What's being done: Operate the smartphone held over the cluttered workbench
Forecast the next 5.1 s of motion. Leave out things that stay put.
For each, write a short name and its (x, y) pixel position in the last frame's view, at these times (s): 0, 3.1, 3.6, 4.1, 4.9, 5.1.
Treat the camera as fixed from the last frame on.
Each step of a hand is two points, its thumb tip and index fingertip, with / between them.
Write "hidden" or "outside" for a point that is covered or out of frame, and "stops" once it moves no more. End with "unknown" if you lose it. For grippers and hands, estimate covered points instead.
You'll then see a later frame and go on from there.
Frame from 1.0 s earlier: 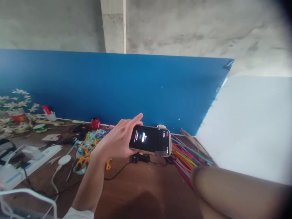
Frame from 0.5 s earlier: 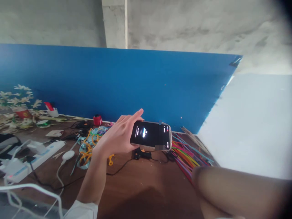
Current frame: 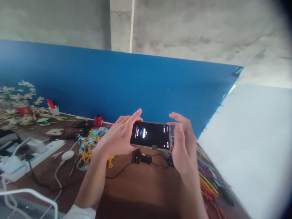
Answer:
black smartphone in a clear case: (151, 135) (171, 137) (189, 129) (161, 137) (158, 131) (158, 131)
right hand: (179, 127)/(173, 116) (189, 130)/(182, 123) (194, 130)/(189, 123) (191, 128)/(181, 125) (191, 126)/(183, 121) (191, 126)/(184, 121)

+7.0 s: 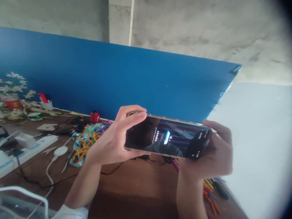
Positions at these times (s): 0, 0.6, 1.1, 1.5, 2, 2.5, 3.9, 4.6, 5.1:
right hand: (210, 136)/(204, 137) (209, 136)/(203, 137) (211, 135)/(201, 134) (210, 134)/(200, 130) (212, 135)/(200, 134) (213, 134)/(202, 129) (210, 133)/(200, 126) (210, 132)/(199, 126) (208, 133)/(206, 123)

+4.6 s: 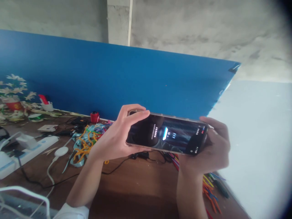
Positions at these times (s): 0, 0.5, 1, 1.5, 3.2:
black smartphone in a clear case: (166, 133) (166, 133) (166, 132) (166, 132) (161, 129)
right hand: (209, 130)/(198, 124) (207, 131)/(204, 120) (206, 130)/(204, 120) (207, 130)/(204, 120) (200, 125)/(191, 117)

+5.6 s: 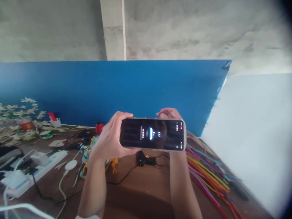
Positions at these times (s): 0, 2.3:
black smartphone in a clear case: (153, 134) (164, 159)
left hand: (141, 146)/(133, 117) (148, 163)/(159, 142)

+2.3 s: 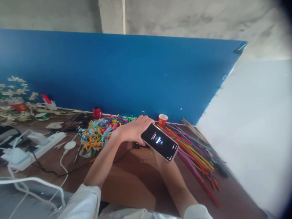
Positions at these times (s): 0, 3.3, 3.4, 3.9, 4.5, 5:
black smartphone in a clear case: (159, 142) (145, 112) (146, 111) (163, 105) (158, 105) (163, 107)
left hand: (144, 145)/(156, 126) (133, 124)/(129, 99) (134, 123)/(130, 98) (159, 118)/(150, 108) (161, 120)/(151, 103) (160, 133)/(155, 109)

